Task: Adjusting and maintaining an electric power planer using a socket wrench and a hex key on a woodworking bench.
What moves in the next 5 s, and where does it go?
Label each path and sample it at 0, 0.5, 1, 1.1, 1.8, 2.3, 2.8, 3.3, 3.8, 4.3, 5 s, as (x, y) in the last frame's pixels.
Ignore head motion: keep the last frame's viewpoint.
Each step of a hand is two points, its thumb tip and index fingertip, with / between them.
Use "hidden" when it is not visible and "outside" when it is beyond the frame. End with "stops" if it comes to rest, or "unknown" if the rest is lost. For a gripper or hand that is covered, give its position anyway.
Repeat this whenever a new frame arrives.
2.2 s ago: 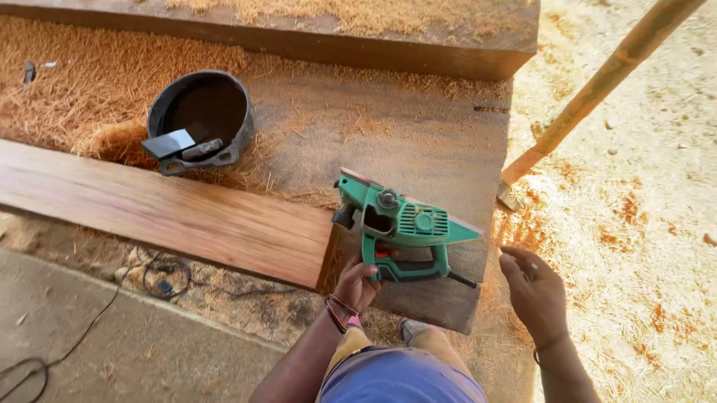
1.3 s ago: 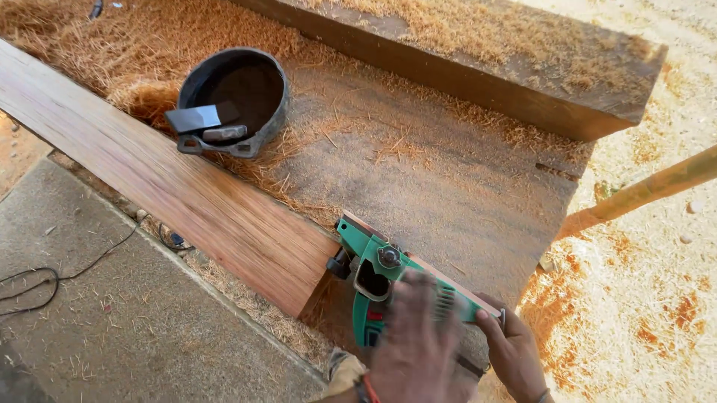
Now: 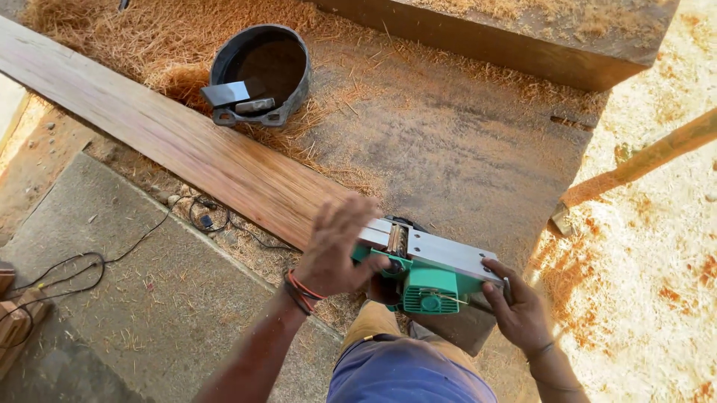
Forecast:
green electric power planer: (423, 269) (422, 267) (417, 264) (414, 265) (410, 252) (405, 249) (403, 249) (402, 248) (405, 247) (409, 250) (410, 252)
metal T-handle socket wrench: (506, 291) (512, 299) (535, 256) (499, 236) (423, 221) (423, 228) (415, 225) (421, 226) (421, 224) (421, 229) (416, 232)
left hand: (368, 228)/(351, 197) (387, 283)/(401, 244) (389, 286)/(405, 251) (388, 283)/(403, 254) (384, 268)/(402, 248) (380, 266)/(398, 245) (379, 265)/(397, 244) (379, 263)/(397, 243) (380, 263)/(398, 242) (387, 269)/(399, 248) (386, 280)/(398, 253)
right hand: (487, 286)/(488, 264) (485, 290)/(495, 266) (539, 251)/(539, 232) (498, 229)/(498, 224) (416, 212)/(429, 222) (416, 215)/(424, 222) (414, 217)/(409, 218) (413, 227)/(419, 223) (410, 227)/(424, 230) (413, 228)/(428, 228) (432, 229)/(415, 220)

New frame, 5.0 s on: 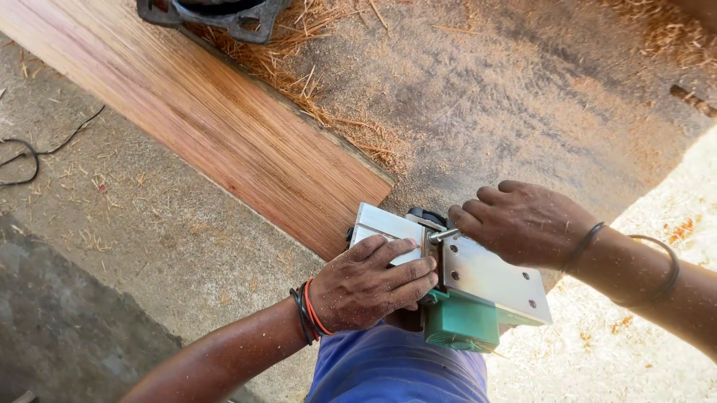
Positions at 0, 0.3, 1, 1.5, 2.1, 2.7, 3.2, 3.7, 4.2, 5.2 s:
green electric power planer: (450, 278) (450, 279) (445, 283) (447, 285) (459, 293) (453, 291) (447, 288) stops
metal T-handle socket wrench: (454, 232) (463, 219) (462, 231) (456, 232) (463, 232) (442, 235) (463, 243) stops
left hand: (414, 310)/(435, 278) (414, 308)/(433, 274) (406, 304)/(430, 275) (409, 305)/(431, 277) (417, 312)/(412, 245) (413, 304)/(437, 284) (409, 306)/(430, 285) (408, 311)/(427, 283) (407, 304)/(432, 283) (403, 297)/(437, 283)
right hand: (478, 234)/(455, 214) (478, 239)/(444, 216) (461, 238)/(459, 194) (473, 251)/(467, 245) (458, 271)/(452, 243) (463, 234)/(452, 230) (470, 246)/(468, 236) (457, 244)/(452, 240) (461, 244)/(469, 241) (459, 236)/(476, 232)

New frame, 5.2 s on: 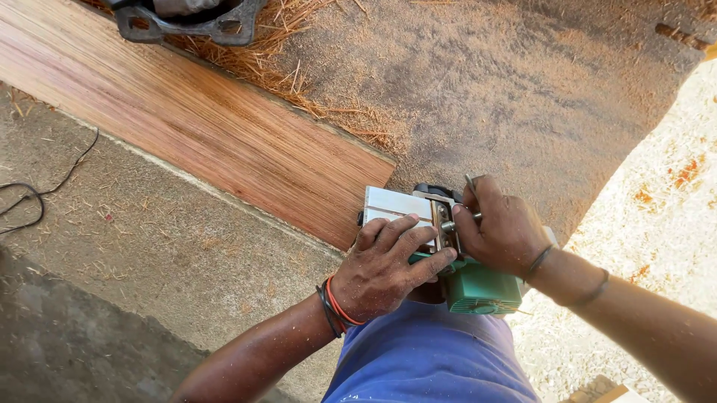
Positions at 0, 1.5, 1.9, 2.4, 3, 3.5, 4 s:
green electric power planer: (457, 252) (456, 255) (454, 253) (453, 255) (456, 256) (460, 256) (468, 263)
metal T-handle socket wrench: (469, 213) (490, 220) (469, 222) (461, 227) (466, 226) (474, 231) (470, 241)
left hand: (422, 271)/(452, 251) (429, 279)/(440, 253) (425, 279)/(433, 254) (428, 281)/(435, 255) (430, 283)/(439, 258) (431, 282)/(443, 259) (437, 283)/(445, 263)
right hand: (464, 206)/(480, 200) (495, 210)/(490, 195) (474, 209)/(468, 205) (466, 219)/(465, 211) (463, 229)/(458, 223) (461, 228)/(478, 231) (477, 247)/(476, 237)

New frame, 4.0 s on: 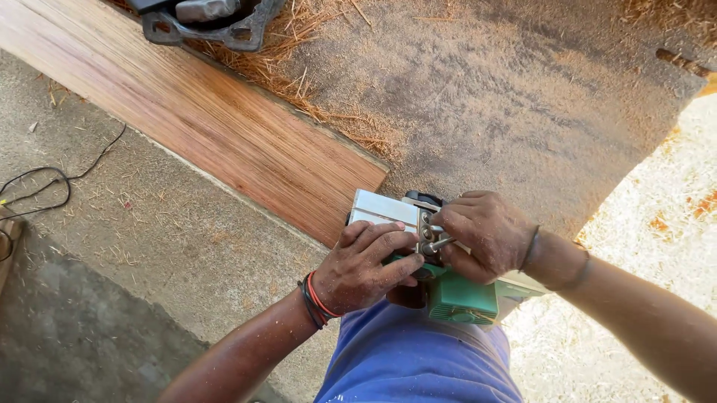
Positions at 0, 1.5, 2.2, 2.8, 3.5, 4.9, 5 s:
metal T-handle socket wrench: (446, 240) (448, 229) (450, 227) (455, 198) (454, 199) (440, 212) (447, 210)
right hand: (452, 246)/(451, 236) (462, 248)/(459, 241) (457, 236)/(448, 203) (458, 204)/(452, 194) (454, 206)/(450, 204) (456, 222)/(444, 220) (474, 232)/(464, 223)

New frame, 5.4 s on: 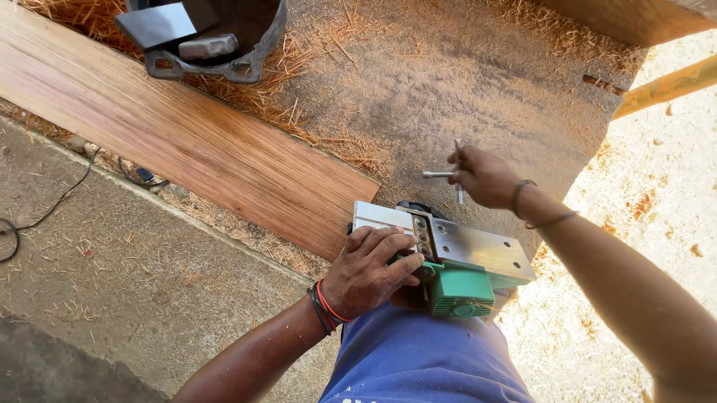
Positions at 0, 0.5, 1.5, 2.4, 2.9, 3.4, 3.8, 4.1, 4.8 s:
right hand: (459, 174)/(460, 171) (418, 235)/(431, 234) (425, 231)/(433, 231) (431, 232)/(422, 230) (427, 232)/(435, 233) (426, 227)/(439, 225) (435, 231)/(429, 230) (437, 231)/(428, 233) (439, 225)/(422, 211)

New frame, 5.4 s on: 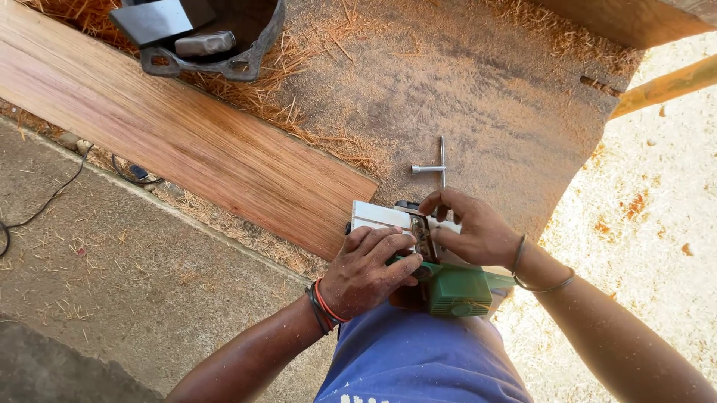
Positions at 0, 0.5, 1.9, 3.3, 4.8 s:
green electric power planer: (437, 259) (438, 259) (437, 260) (448, 275) (472, 263)
left hand: (413, 283)/(417, 260) (414, 282)/(417, 259) (413, 285)/(417, 261) (435, 229)/(431, 219) (355, 33)/(346, 12)
right hand: (431, 234)/(420, 221) (428, 235)/(432, 229) (427, 238)/(428, 233) (435, 220)/(418, 218) (465, 240)/(459, 216)

